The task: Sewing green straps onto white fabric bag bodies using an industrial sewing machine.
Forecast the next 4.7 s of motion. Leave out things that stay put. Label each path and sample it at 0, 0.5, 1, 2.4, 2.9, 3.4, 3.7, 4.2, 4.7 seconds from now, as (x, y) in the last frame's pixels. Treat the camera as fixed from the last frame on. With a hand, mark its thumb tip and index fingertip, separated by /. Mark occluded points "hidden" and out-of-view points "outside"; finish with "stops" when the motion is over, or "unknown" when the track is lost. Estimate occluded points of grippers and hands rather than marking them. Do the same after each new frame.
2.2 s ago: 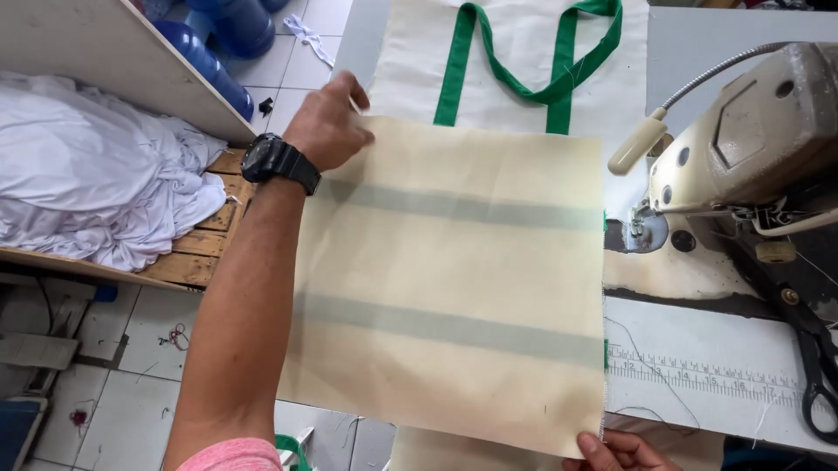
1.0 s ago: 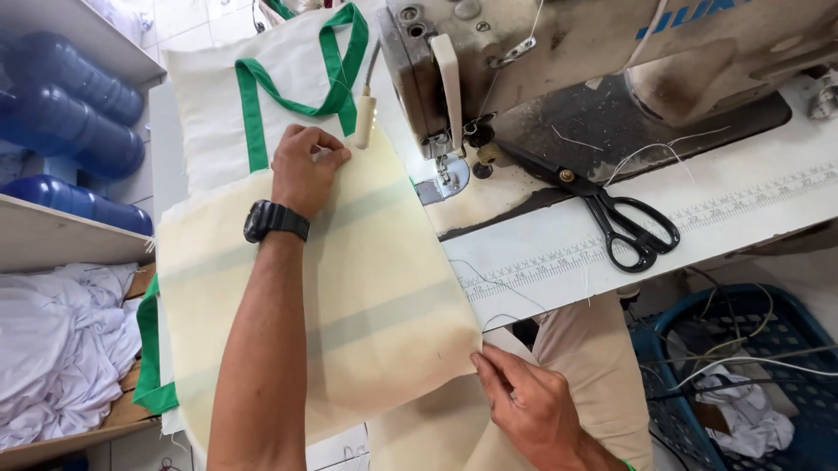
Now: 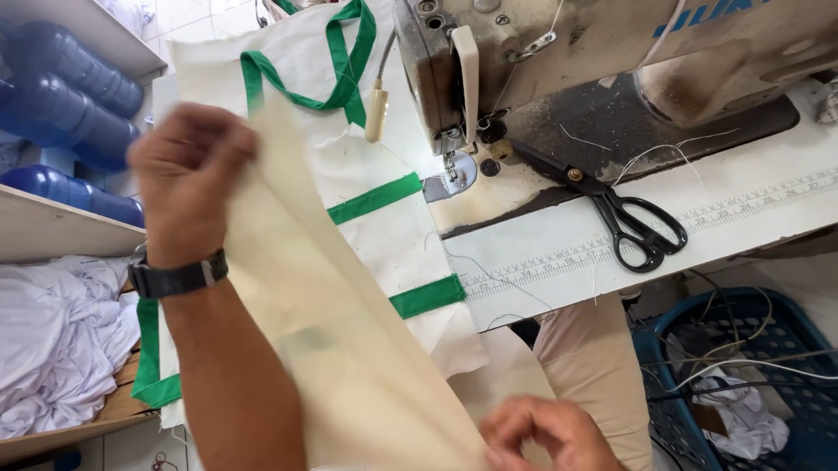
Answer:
beige fabric sheet: (327, 327) (397, 345) (396, 344) (364, 305) (532, 297) stops
white bag panel with green strap: (360, 262) (360, 262) (360, 262) hidden (131, 287) (382, 328) (389, 329) (390, 336) (402, 328)
left hand: (254, 132)/(241, 128) (434, 191)/(424, 193) (432, 182)/(436, 185) unknown

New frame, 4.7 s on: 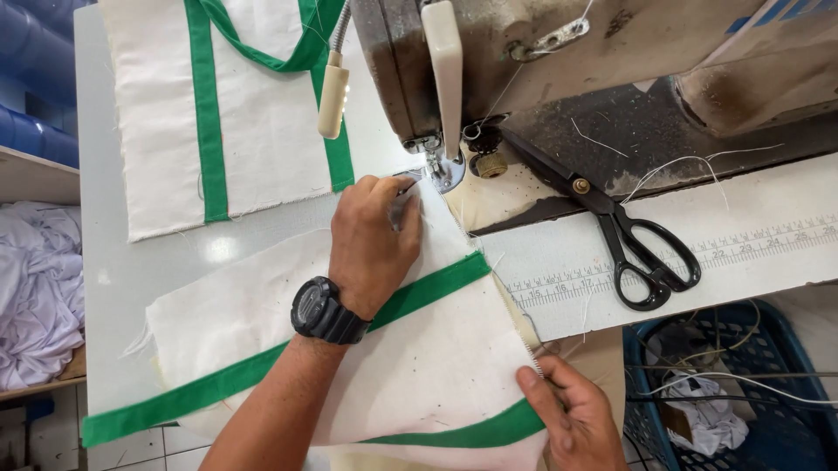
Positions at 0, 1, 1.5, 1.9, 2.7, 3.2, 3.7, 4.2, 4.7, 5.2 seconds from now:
beige fabric sheet: (519, 317) (455, 324) (410, 214) (407, 220) (371, 254) (382, 246) hidden hidden hidden hidden
white bag panel with green strap: (354, 360) (284, 329) (278, 331) (282, 343) (282, 368) (293, 366) (301, 366) (305, 366) (318, 355) (323, 345)
left hand: (412, 200)/(410, 184) (394, 220)/(398, 218) (387, 232)/(390, 230) (379, 239)/(385, 231) (325, 250)/(322, 249) (341, 242)/(346, 233) (347, 225)/(350, 213) (356, 223)/(354, 212) (381, 198)/(385, 192) (426, 202)/(426, 207)
right hand: (523, 373)/(512, 381) (413, 245)/(445, 172) (409, 242)/(432, 184) (413, 252)/(437, 189) (420, 311)/(425, 286) (425, 302)/(434, 270) (429, 272)/(429, 268) (438, 283)/(446, 240) (443, 276)/(460, 255) (463, 269)/(460, 252)

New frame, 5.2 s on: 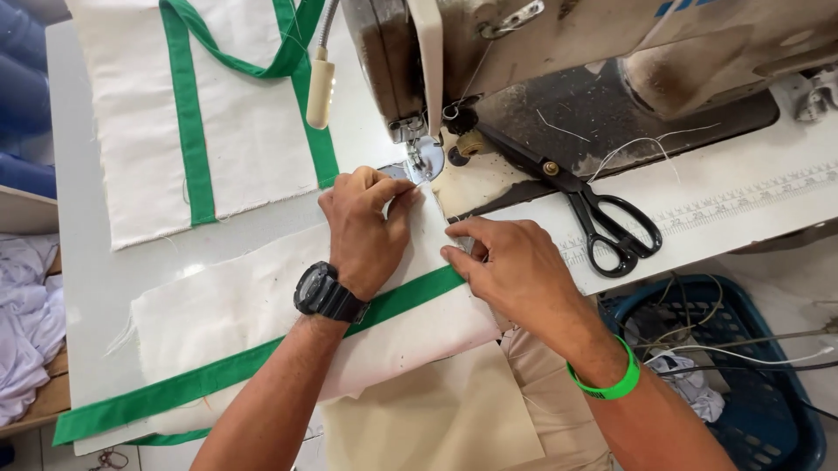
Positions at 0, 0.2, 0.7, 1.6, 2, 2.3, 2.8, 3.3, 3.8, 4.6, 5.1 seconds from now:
white bag panel with green strap: (321, 334) (319, 332) (312, 327) (318, 331) (318, 327) (321, 326) (319, 326) (319, 324) (321, 321) (297, 301) (295, 306)
left hand: (412, 190)/(412, 195) (411, 190)/(413, 195) (410, 192)/(410, 192) (399, 214)/(386, 206) (399, 200)/(397, 200) (396, 196)/(397, 197) (394, 192)/(396, 194) (395, 192)/(395, 196) (411, 227)/(414, 201) (408, 211)/(409, 178) (402, 219)/(414, 184)
right hand: (451, 247)/(447, 234) (454, 242)/(445, 233) (439, 232)/(443, 228) (435, 243)/(440, 228) (437, 240)/(436, 219) (436, 246)/(431, 214) (427, 226)/(424, 192) (426, 229)/(421, 189) (424, 228)/(424, 184) (420, 212)/(424, 162) (631, 146)/(658, 115)

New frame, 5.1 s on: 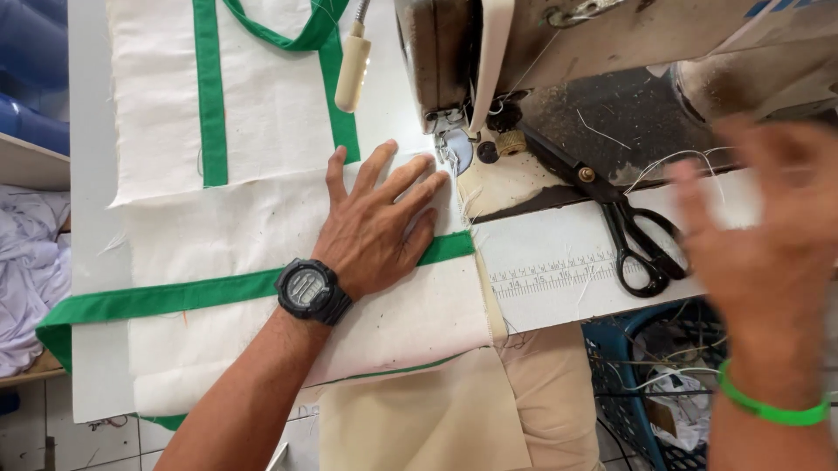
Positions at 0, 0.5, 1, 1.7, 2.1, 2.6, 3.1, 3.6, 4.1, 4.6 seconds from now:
white bag panel with green strap: (308, 294) (309, 296) (307, 297) (310, 308) (320, 312) (326, 325) (299, 317) (310, 311) (316, 325) (316, 321)
left hand: (427, 213)/(442, 178) (431, 214)/(445, 175) (429, 217)/(446, 179) (204, 299)/(120, 277) outside/(255, 441) (214, 462)/(208, 439) (175, 464)/(152, 441) outside (209, 204)/(150, 195) (110, 256)/(67, 239)
right hand: (685, 159)/(722, 127) (735, 163)/(797, 176) (747, 176)/(831, 123) (463, 414)/(459, 380) (483, 418)/(477, 388) (495, 423)/(490, 421) (471, 418)/(497, 429) (469, 413)/(493, 424) (479, 419)/(479, 419) (482, 410)/(514, 417)

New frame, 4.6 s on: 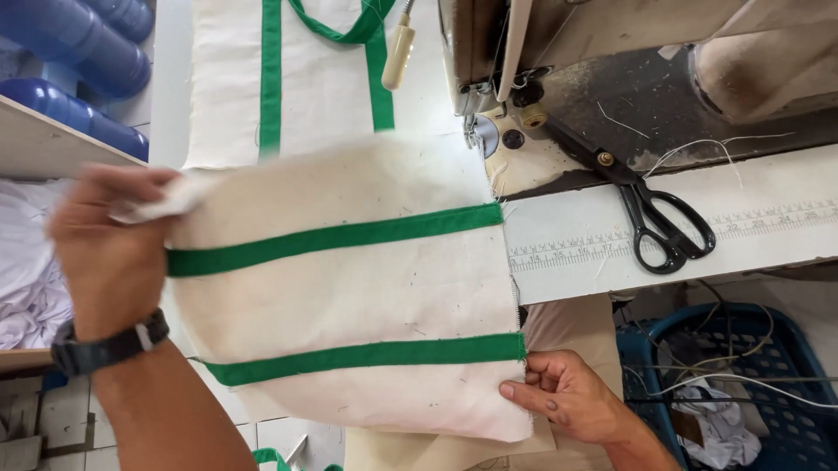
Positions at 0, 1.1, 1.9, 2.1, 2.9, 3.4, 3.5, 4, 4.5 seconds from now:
white bag panel with green strap: (354, 288) (350, 285) (349, 264) (346, 260) (338, 262) (344, 244) stops
left hand: (186, 217)/(158, 197) (484, 227)/(481, 211) (497, 232)/(486, 225) (497, 235)/(489, 223) (483, 240)/(487, 220) (485, 241)/(485, 217) (484, 238)/(484, 214) (476, 206)/(478, 180) (472, 199)/(475, 171)
right hand: (503, 389)/(534, 396) (495, 394)/(525, 409) (548, 376)/(543, 354) (569, 228)/(505, 197) (486, 279)/(494, 231) (479, 280)/(496, 226) (480, 276)/(497, 222) (474, 244)/(487, 183) (532, 166)/(502, 145)

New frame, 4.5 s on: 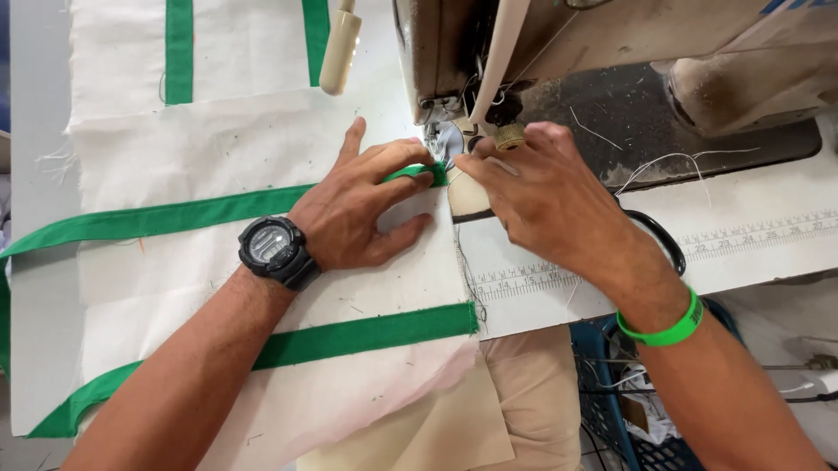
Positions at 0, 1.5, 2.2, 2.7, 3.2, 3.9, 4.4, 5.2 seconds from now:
white bag panel with green strap: (268, 275) (268, 258) (288, 269) (298, 269) (288, 272) (274, 245) (278, 216) (258, 201)
left hand: (427, 220)/(430, 187) (420, 196)/(422, 160) (479, 401)/(479, 367) (479, 419)/(483, 388) (475, 420)/(479, 404) (443, 262)/(428, 171) (436, 228)/(424, 137) (233, 223)/(157, 151)
right hand: (494, 182)/(460, 159) (478, 264)/(457, 224) (490, 387)/(482, 343) (490, 384)/(495, 402) (492, 356)/(471, 339) (477, 338)/(466, 330) (472, 290)/(465, 292) (467, 253)/(446, 253)

